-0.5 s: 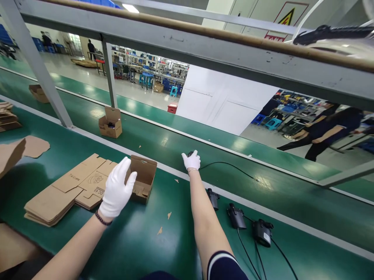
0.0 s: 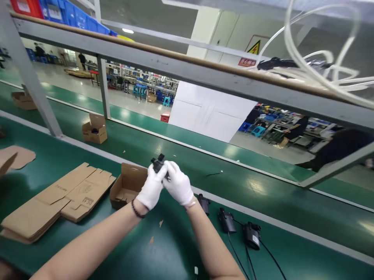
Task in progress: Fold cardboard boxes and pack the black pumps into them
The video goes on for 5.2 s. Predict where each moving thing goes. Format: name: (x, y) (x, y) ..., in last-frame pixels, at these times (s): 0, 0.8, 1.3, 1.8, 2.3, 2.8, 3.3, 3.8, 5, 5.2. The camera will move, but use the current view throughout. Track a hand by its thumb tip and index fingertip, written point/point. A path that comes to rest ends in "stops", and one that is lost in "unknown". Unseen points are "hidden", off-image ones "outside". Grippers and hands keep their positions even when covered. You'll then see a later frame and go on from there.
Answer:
brown cardboard box: (127, 187) (127, 187) (127, 187) (127, 187) (132, 191) (156, 156) (129, 140) stops
brown cardboard box: hidden hidden hidden hidden (57, 198) (58, 184) (106, 201) (97, 201) (122, 191) (133, 192)
black pump with cable: (159, 165) (115, 174) (125, 195) (124, 191) (134, 201) (131, 172) (128, 143) stops
left hand: (163, 167)/(159, 162) (107, 164)/(124, 162) (126, 215)/(134, 174) (132, 199)/(119, 173) (96, 172)/(86, 161) (93, 161)/(78, 156) (107, 164)/(115, 176) (119, 178)/(124, 172) (126, 185)/(114, 164) (126, 182)/(128, 177)
right hand: (167, 174)/(167, 161) (143, 214)/(140, 211) (141, 187)/(140, 187) (128, 196)/(126, 179) (124, 198)/(126, 200) (154, 166)/(152, 163) (150, 167)/(151, 171) (141, 186)/(143, 181) (155, 180)/(154, 169) (155, 180)/(154, 177)

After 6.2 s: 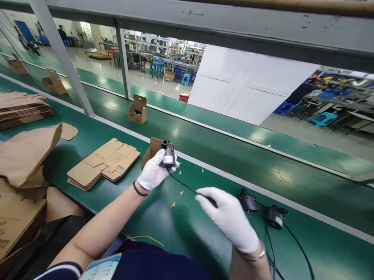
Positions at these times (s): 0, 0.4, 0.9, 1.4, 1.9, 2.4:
brown cardboard box: (153, 154) (153, 154) (153, 154) (153, 154) (153, 154) (161, 145)
black pump with cable: (168, 155) (180, 190) (157, 166) (133, 157) (154, 158) (158, 152)
left hand: (166, 149)/(173, 151) (185, 205)/(186, 162) (163, 182)/(161, 145) (141, 157)/(140, 147) (147, 169)/(147, 156) (128, 144)/(115, 139)
right hand: (197, 191)/(194, 191) (181, 159)/(179, 162) (176, 180)/(174, 177) (162, 178)/(154, 167) (154, 155)/(153, 152) (164, 158)/(163, 154)

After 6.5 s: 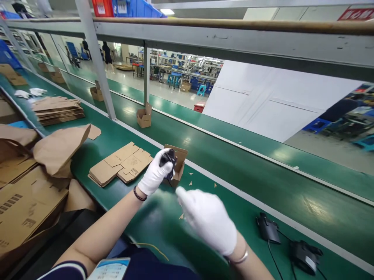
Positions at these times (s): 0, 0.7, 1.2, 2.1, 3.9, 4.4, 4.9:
brown cardboard box: (176, 164) (176, 164) (176, 164) (208, 141) (183, 126) stops
brown cardboard box: (121, 163) (121, 163) (121, 163) (129, 151) (173, 159) (173, 167) (173, 167)
black pump with cable: (168, 161) (159, 162) (169, 156) hidden (181, 128) stops
black pump with cable: hidden hidden hidden hidden (315, 198) (315, 198) (266, 165)
left hand: (172, 165)/(173, 148) (158, 159)/(159, 151) (162, 168)/(154, 147) (140, 132)/(131, 124) (160, 158)/(156, 143) (164, 159)/(161, 146) (219, 184)/(210, 172)
right hand: (182, 197)/(177, 192) (175, 188)/(166, 184) (170, 156)/(167, 151) (184, 148)/(190, 140) (196, 165)/(194, 159) (251, 164)/(259, 169) (253, 167)/(257, 168)

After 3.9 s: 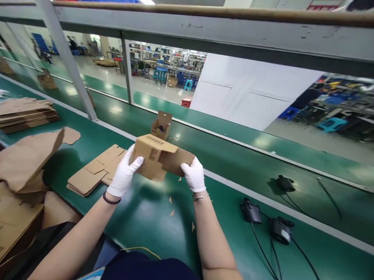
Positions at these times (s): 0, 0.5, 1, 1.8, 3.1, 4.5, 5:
brown cardboard box: (157, 158) (158, 166) stops
brown cardboard box: (96, 170) (96, 170) (96, 170) (96, 170) (96, 170) (156, 187) (152, 187)
black pump with cable: (285, 184) (285, 184) (245, 153) (160, 176) (141, 159) (161, 135) (161, 135)
left hand: (142, 159)/(138, 143) (149, 159)/(145, 145) (203, 178)/(195, 166) (173, 181)/(169, 156) (147, 166)/(138, 142) (141, 152)/(144, 163) (145, 158)/(146, 151)
right hand: (180, 161)/(179, 155) (232, 154)/(240, 158) (235, 157)/(239, 157) (178, 169)/(177, 170) (151, 159)/(146, 151) (181, 150)/(179, 155) (173, 167)/(161, 152)

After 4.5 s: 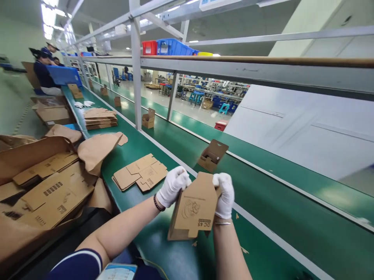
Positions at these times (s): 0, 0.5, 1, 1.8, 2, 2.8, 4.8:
brown cardboard box: (194, 207) (190, 204) (191, 203) (187, 179) (187, 181) (181, 170) (181, 170)
left hand: (188, 169)/(184, 179) (192, 176)/(190, 169) (188, 183)/(194, 186) (176, 175)/(178, 164) (179, 177)/(178, 165) (207, 188)/(203, 171) (190, 189)/(182, 166)
right hand: (222, 176)/(218, 181) (215, 193)/(200, 173) (208, 191)/(199, 189) (216, 186)/(212, 181) (218, 188)/(215, 180) unknown

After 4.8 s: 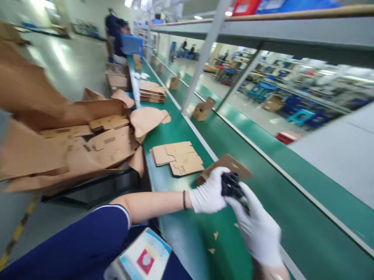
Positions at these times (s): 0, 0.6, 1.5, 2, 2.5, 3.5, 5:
brown cardboard box: (225, 171) (227, 181) (337, 186) stops
brown cardboard box: (176, 157) (176, 157) (219, 172) (211, 190) (213, 198) (253, 208) (260, 215)
black pump with cable: (231, 186) (222, 184) (323, 187) (323, 187) (323, 187) (323, 187) hidden
left hand: (237, 202)/(234, 171) (203, 173)/(205, 169) (221, 143)/(216, 144) (232, 165)/(219, 167) (236, 171)/(215, 170) (255, 224)/(252, 199) outside/(330, 247)

